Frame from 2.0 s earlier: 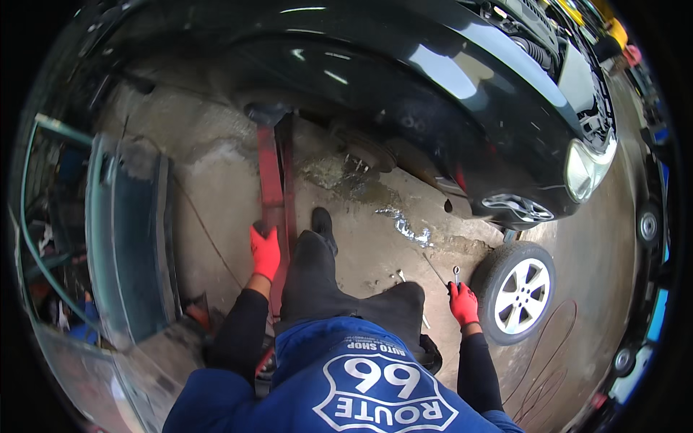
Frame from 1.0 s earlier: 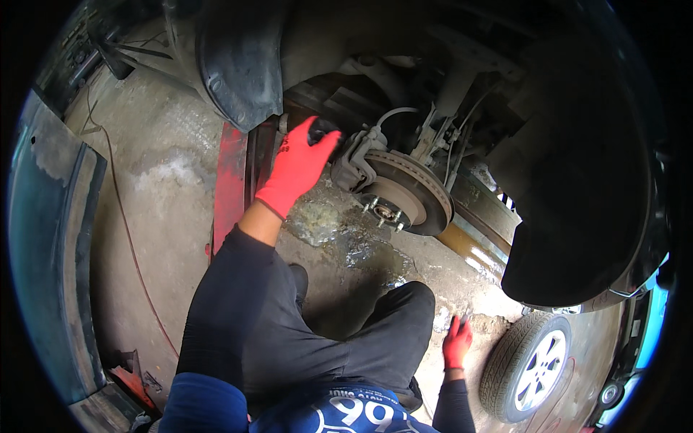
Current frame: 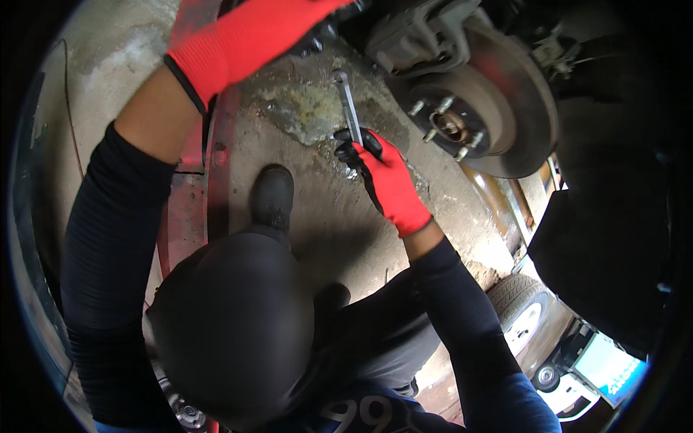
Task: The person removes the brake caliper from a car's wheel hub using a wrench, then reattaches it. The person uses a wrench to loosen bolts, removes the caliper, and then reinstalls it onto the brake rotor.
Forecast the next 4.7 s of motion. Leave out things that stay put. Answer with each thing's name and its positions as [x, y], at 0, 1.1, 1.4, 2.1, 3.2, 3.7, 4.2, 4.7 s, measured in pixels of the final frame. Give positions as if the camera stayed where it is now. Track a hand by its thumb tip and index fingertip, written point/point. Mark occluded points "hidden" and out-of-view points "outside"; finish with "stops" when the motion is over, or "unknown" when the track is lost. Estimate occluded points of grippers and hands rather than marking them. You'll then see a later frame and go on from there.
small silver wrench: [350, 110] [387, 60] [389, 52] [369, 62] hidden hidden hidden hidden
left hand: [328, 18]/[347, 9] [405, 23]/[408, 33] [404, 22]/[401, 30] [398, 18]/[400, 25] [402, 13]/[418, 13] [406, 30]/[420, 21] [407, 30]/[418, 23] [405, 28]/[413, 26]
right hand: [352, 145]/[342, 137] [376, 68]/[365, 70] [372, 61]/[360, 63] [361, 68]/[352, 63] [390, 99]/[397, 90] [388, 79]/[392, 75] [381, 67]/[381, 66] [359, 45]/[356, 47]

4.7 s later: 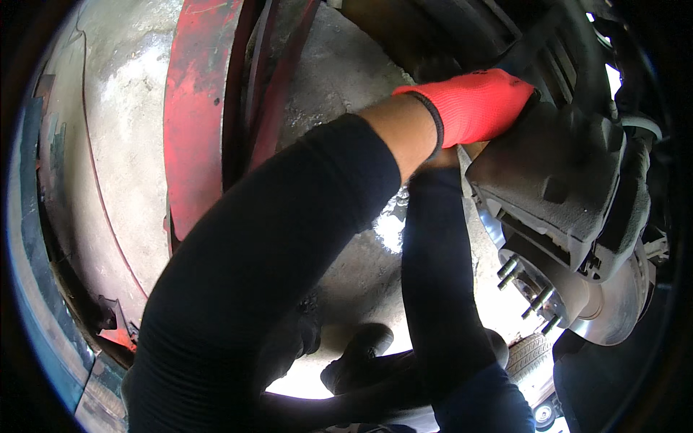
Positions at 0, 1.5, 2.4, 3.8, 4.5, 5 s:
left hand: [514, 111]/[522, 107] [416, 308]/[416, 279] [533, 379]/[529, 366] [415, 297]/[420, 307] [374, 130]/[386, 109] [416, 140]/[421, 130]
right hand: [437, 96]/[432, 94] [613, 316]/[616, 298] [525, 263]/[534, 255] [434, 302]/[441, 290] outside [428, 417]/[415, 418]

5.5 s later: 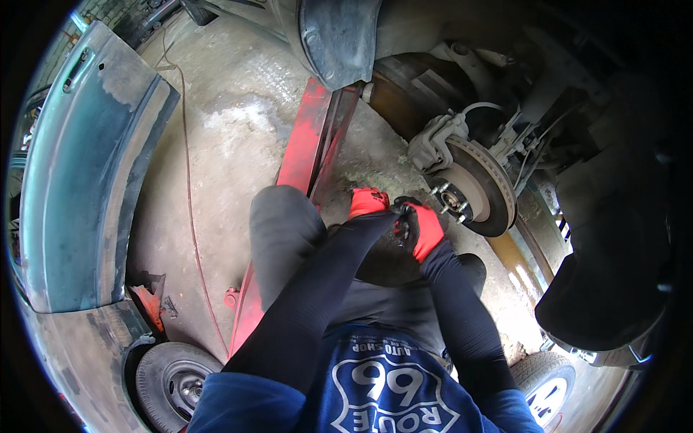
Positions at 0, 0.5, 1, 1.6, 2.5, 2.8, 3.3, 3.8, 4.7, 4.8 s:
long silver combination wrench: hidden hidden hidden hidden hidden hidden hidden hidden [501, 314] [496, 334]
left hand: [393, 211]/[382, 197] [373, 185]/[383, 187] [386, 225]/[377, 207] [355, 181]/[382, 180] [422, 246]/[421, 234] [411, 253]/[413, 232] [274, 145]/[269, 121] [225, 168]/[239, 134] [303, 344]/[306, 341] [303, 342]/[305, 340]
right hand: [399, 207]/[393, 204] [375, 251]/[372, 243] [393, 227]/[388, 220] [377, 242]/[376, 237] [444, 143]/[418, 137] [415, 150]/[391, 153] [382, 262]/[388, 255] [380, 299]/[381, 299] [486, 316]/[483, 313] [481, 330]/[479, 327]

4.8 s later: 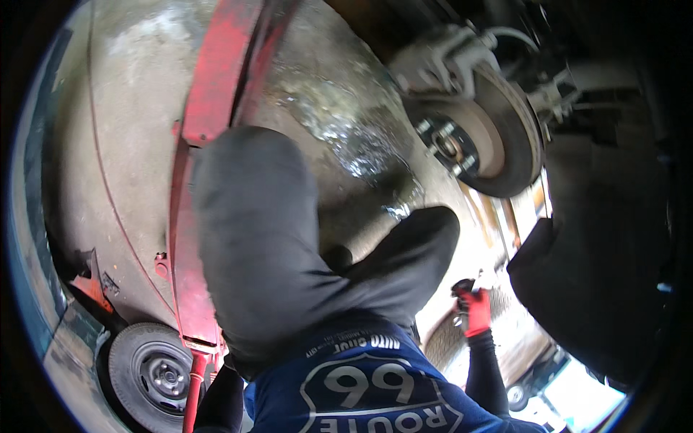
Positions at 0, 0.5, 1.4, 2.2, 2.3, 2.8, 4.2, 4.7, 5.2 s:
left hand: [252, 302]/[254, 297] [245, 303]/[246, 301] [250, 322]/[250, 322] [232, 145]/[234, 137] [282, 87]/[283, 79] [417, 44]/[429, 56] [421, 30]/[426, 41] [399, 17]/[396, 21] [398, 20]/[402, 29]
right hand: [455, 293]/[451, 289] [404, 309]/[395, 307] [416, 339]/[409, 338] [372, 237]/[370, 231] [374, 231]/[372, 221] [541, 126]/[570, 122] [532, 118]/[566, 121] [529, 106]/[562, 108] [531, 107]/[563, 110]

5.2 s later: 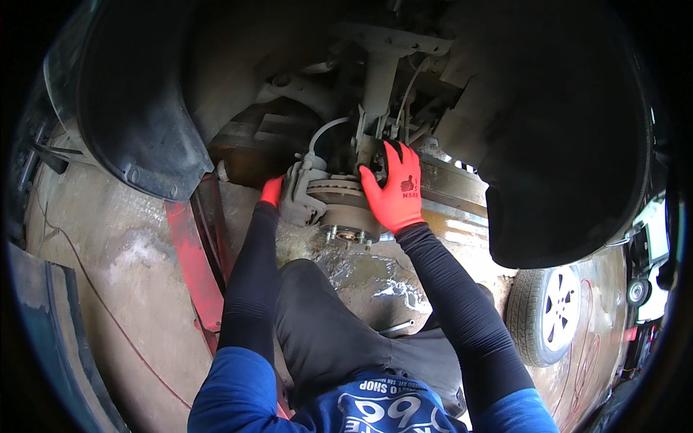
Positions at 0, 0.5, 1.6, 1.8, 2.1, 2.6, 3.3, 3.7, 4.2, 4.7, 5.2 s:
left hand: [300, 176]/[308, 179] [311, 180]/[325, 185] [314, 183]/[325, 187] [318, 187]/[331, 189] [317, 186]/[330, 187] [315, 187]/[328, 185] [318, 188]/[330, 186] [319, 191]/[330, 188] [318, 188]/[331, 186] [315, 186]/[328, 183] [316, 182]/[325, 181]

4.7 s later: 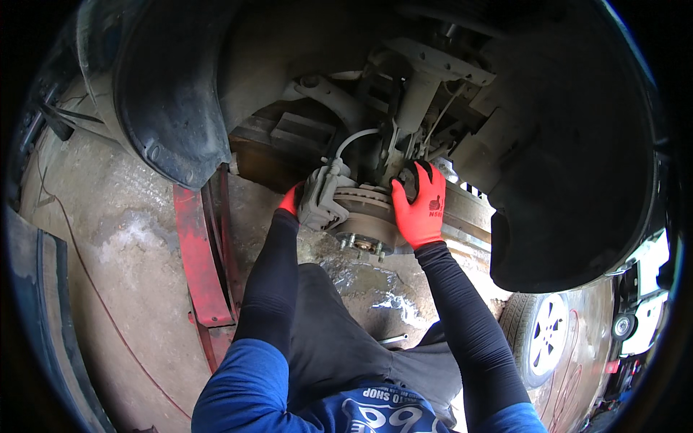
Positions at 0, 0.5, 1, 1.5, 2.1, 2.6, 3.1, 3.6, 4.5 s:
long silver combination wrench: hidden hidden hidden hidden [449, 396] [449, 396] [449, 396] [334, 297] [343, 245]
left hand: [306, 181]/[319, 178] [306, 176]/[315, 176] [276, 237]/[276, 233] [393, 296]/[393, 296] [420, 292]/[415, 293] [379, 287]/[376, 271] [343, 275]/[338, 269] [288, 200]/[301, 207] [294, 207]/[298, 190]
right hand: [394, 185]/[415, 164] [395, 185]/[417, 164] [394, 183]/[416, 161] [452, 271]/[458, 257] [436, 356]/[439, 352] [407, 345]/[410, 339] [497, 387]/[498, 381] [362, 334]/[347, 327] [342, 266]/[336, 272]

